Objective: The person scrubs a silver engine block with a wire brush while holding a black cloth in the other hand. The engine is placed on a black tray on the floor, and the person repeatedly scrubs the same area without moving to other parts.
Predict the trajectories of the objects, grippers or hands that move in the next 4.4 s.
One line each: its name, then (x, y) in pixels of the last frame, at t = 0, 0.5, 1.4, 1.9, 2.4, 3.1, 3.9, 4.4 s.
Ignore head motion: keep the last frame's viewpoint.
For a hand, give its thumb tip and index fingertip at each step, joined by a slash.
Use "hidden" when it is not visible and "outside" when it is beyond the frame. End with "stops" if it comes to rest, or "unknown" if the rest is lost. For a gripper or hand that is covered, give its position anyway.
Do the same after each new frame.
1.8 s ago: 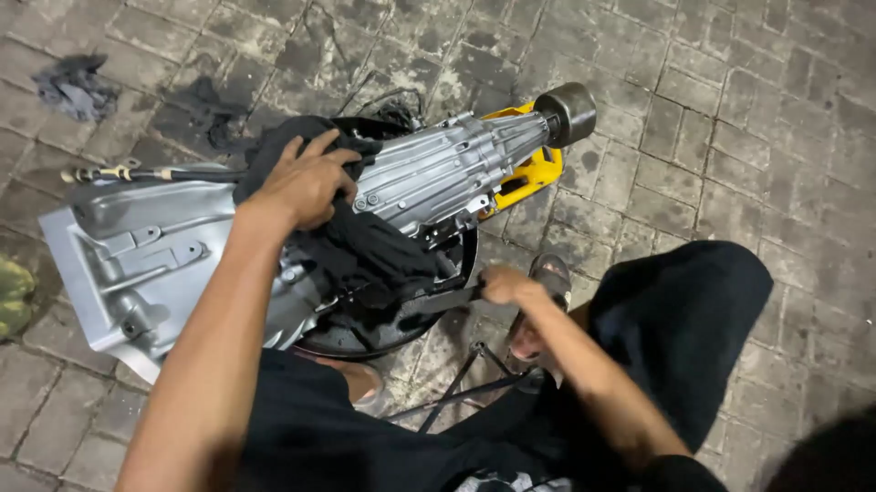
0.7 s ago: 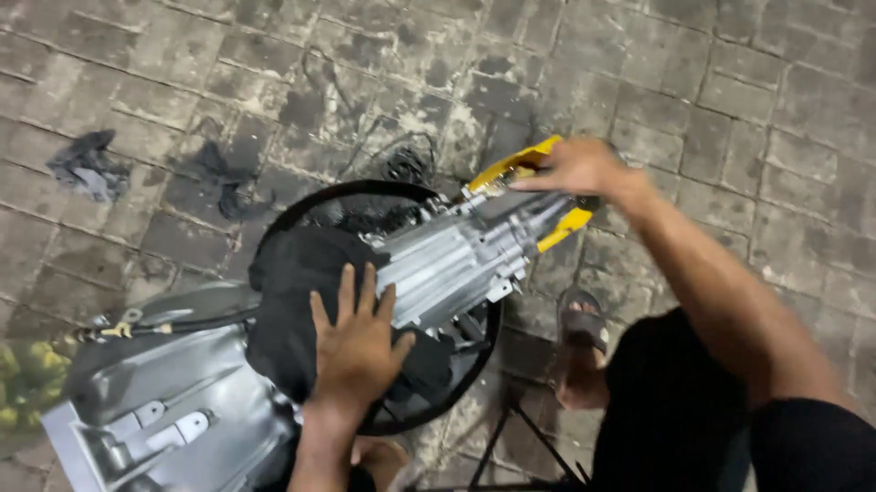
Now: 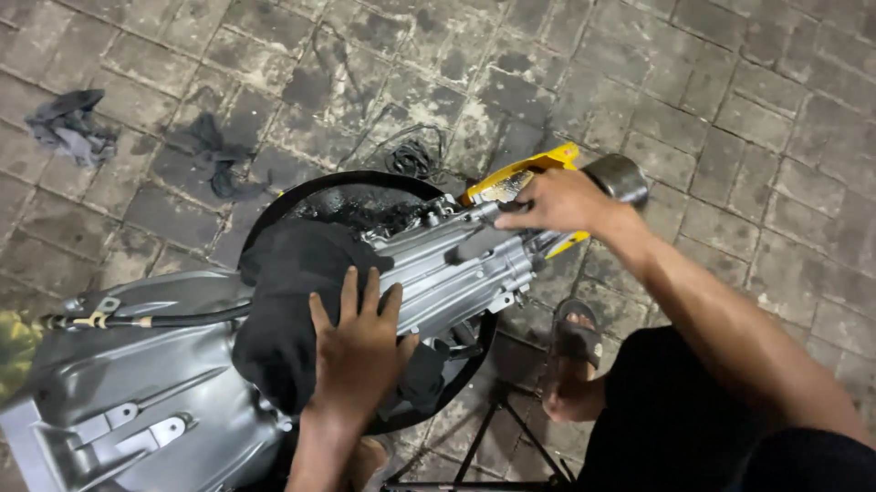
wire brush: (495, 234) (558, 198) (540, 205) (513, 232) (626, 188) (502, 233) (557, 203) (851, 253)
left hand: (415, 342)/(397, 289) (418, 349)/(399, 298) (429, 351)/(409, 302) (427, 351)/(410, 300) (426, 354)/(412, 309) (426, 350)/(413, 308) (451, 366)/(438, 316) outside/(523, 485)
right hand: (499, 228)/(544, 227) (564, 180)/(588, 205) (541, 187)/(581, 209) (522, 211)/(546, 225) (659, 179)/(633, 219) (517, 233)/(545, 232) (563, 199)/(586, 208) outside/(756, 281)

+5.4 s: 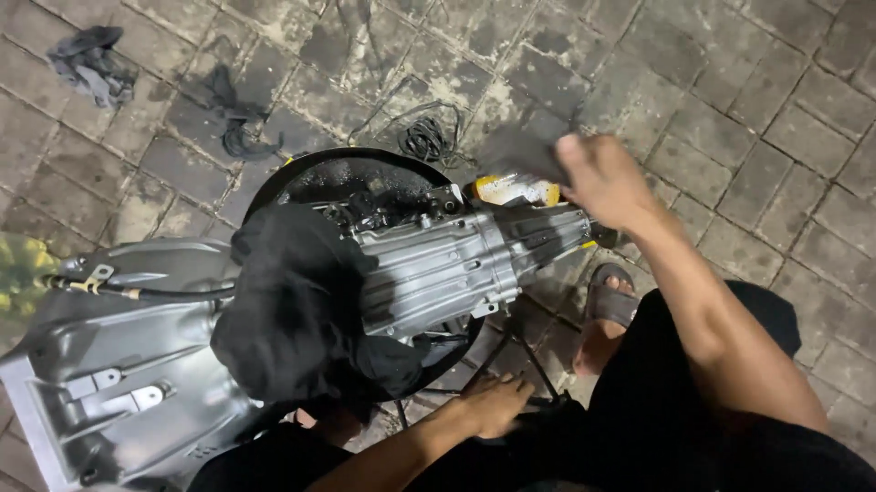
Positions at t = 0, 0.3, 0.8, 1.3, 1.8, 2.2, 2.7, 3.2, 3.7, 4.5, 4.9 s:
wire brush: (534, 153) (494, 234) (492, 235) (519, 228) (507, 237) (490, 243) (457, 259) (524, 226) (517, 211) (509, 232) (465, 255)
left hand: (519, 423)/(526, 396) (438, 393)/(435, 387) (393, 333)/(391, 298) (347, 314)/(327, 269) (346, 303)/(332, 264) (349, 306)/(332, 264) (346, 305)/(330, 265) (348, 304)/(330, 266) stops
right hand: (572, 146)/(580, 196) (512, 235)/(554, 242) (505, 241)/(535, 240) (529, 232)/(557, 230) (522, 249)/(543, 242) (500, 250)/(531, 241) (473, 275)/(503, 258) (545, 221)/(572, 221) (534, 210)/(568, 212) (514, 226)/(554, 232) (480, 258)/(521, 247)

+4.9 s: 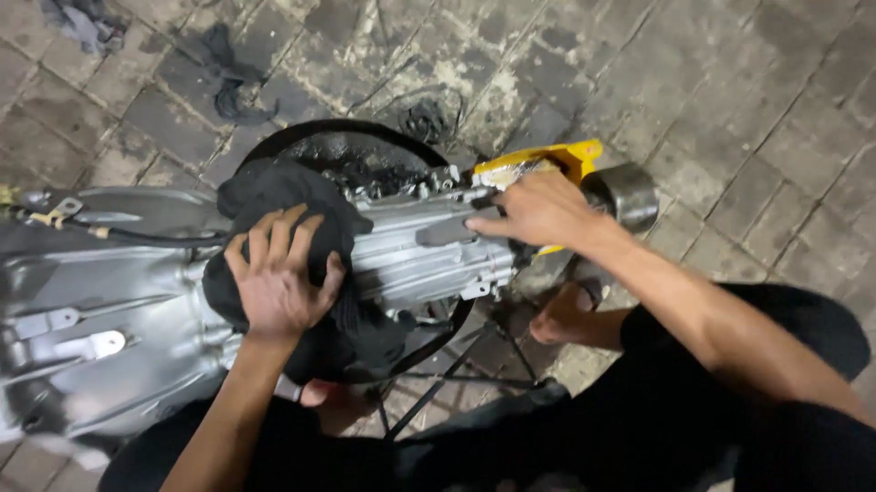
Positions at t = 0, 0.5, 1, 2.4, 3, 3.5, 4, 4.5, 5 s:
wire brush: (458, 228) (510, 182) (467, 203) (469, 190) (462, 198) (506, 185) (470, 198) (502, 184) (550, 158)
right hand: (473, 231)/(515, 226) (520, 183)/(557, 193) (480, 203)/(517, 202) (483, 197)/(509, 188) (473, 203)/(510, 202) (511, 186)/(544, 185) (481, 200)/(516, 196) (506, 186)/(528, 184) (561, 163)/(603, 178)

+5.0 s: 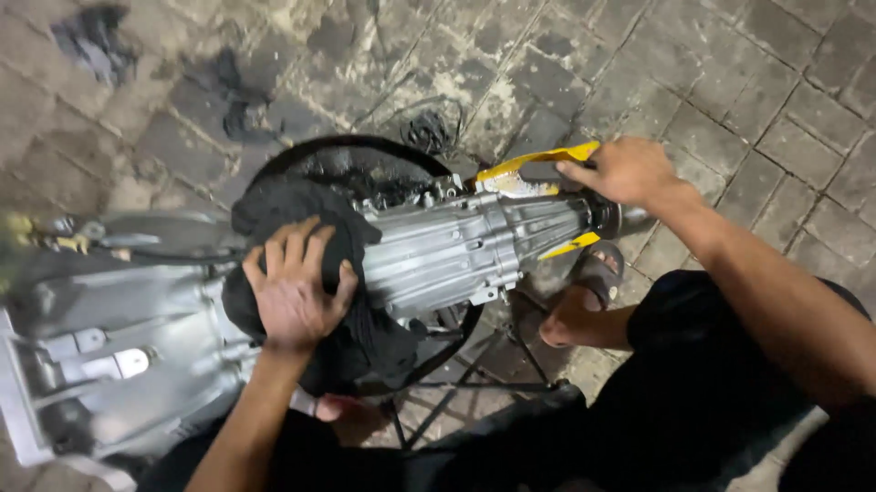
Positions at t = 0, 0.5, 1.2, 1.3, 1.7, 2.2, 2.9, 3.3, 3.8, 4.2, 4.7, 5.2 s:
wire brush: (554, 171) (484, 204) (478, 195) (512, 216) (489, 226) (502, 247) (471, 200) (494, 218) (533, 253) (492, 226) (443, 245) (502, 225)
black cloth: (312, 276) (315, 286) (314, 284) (312, 283) (315, 286) stops
right hand: (565, 175)/(606, 190) (494, 211)/(497, 188) (489, 210)/(462, 180) (533, 220)/(508, 195) (491, 231)/(484, 204) (516, 264)/(501, 229) (477, 207)/(464, 178) (508, 223)/(490, 191) (540, 278)/(537, 238) (497, 229)/(494, 219) (451, 252)/(455, 235) (508, 228)/(510, 219)

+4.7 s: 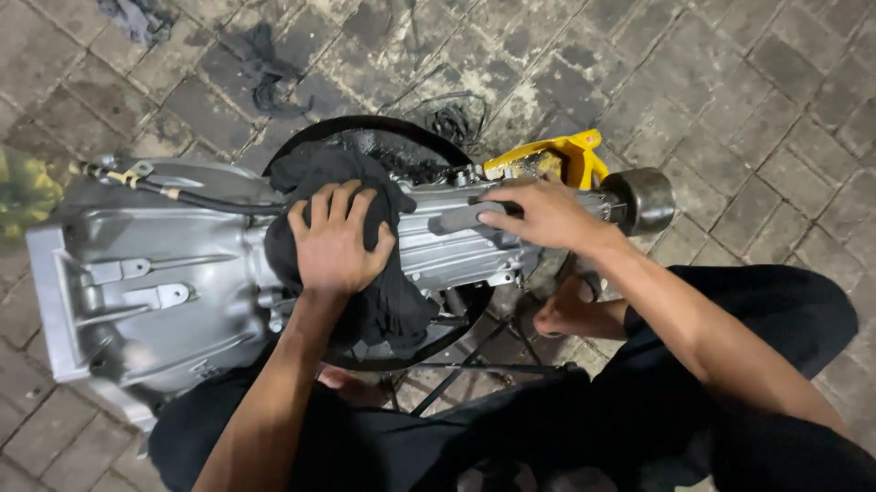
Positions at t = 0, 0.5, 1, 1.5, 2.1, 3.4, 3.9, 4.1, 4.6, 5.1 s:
wire brush: (472, 217) (531, 202) (562, 180) (524, 197) (578, 177) (496, 180) (509, 184) (482, 175) (482, 174) (525, 182)
right hand: (481, 223)/(482, 210) (538, 203)/(538, 197) (564, 184)/(563, 178) (530, 198)/(526, 193) (581, 180)/(588, 179) (521, 202)/(494, 181) (542, 207)/(512, 181) (505, 198)/(474, 173) (505, 203)/(476, 171) (543, 211)/(521, 168)

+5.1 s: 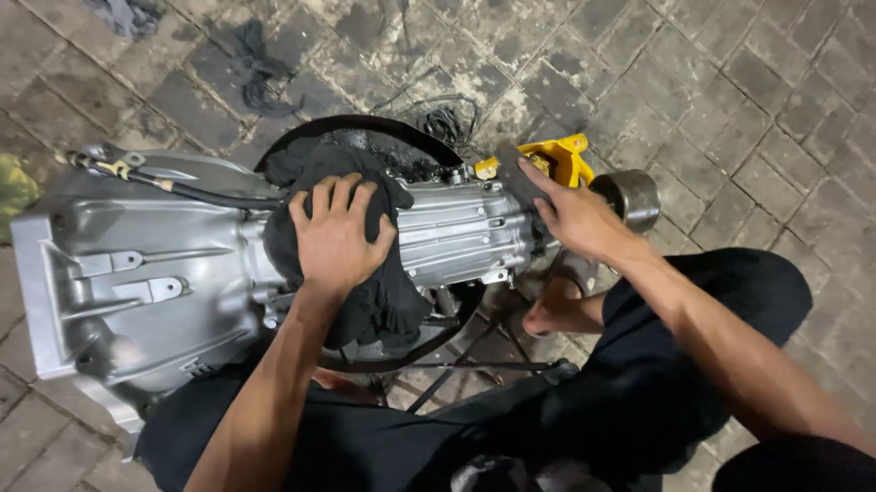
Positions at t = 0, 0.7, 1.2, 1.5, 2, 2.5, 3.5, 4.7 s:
wire brush: (523, 178) (505, 180) (528, 197) (525, 166) (539, 172) (515, 165) (532, 201) (626, 237)
right hand: (541, 206)/(519, 165) (519, 207)/(497, 176) (550, 227)/(532, 183) (529, 175)/(517, 149) (543, 201)/(533, 157) (526, 189)/(507, 154) (549, 226)/(528, 186) (625, 261)/(610, 227)

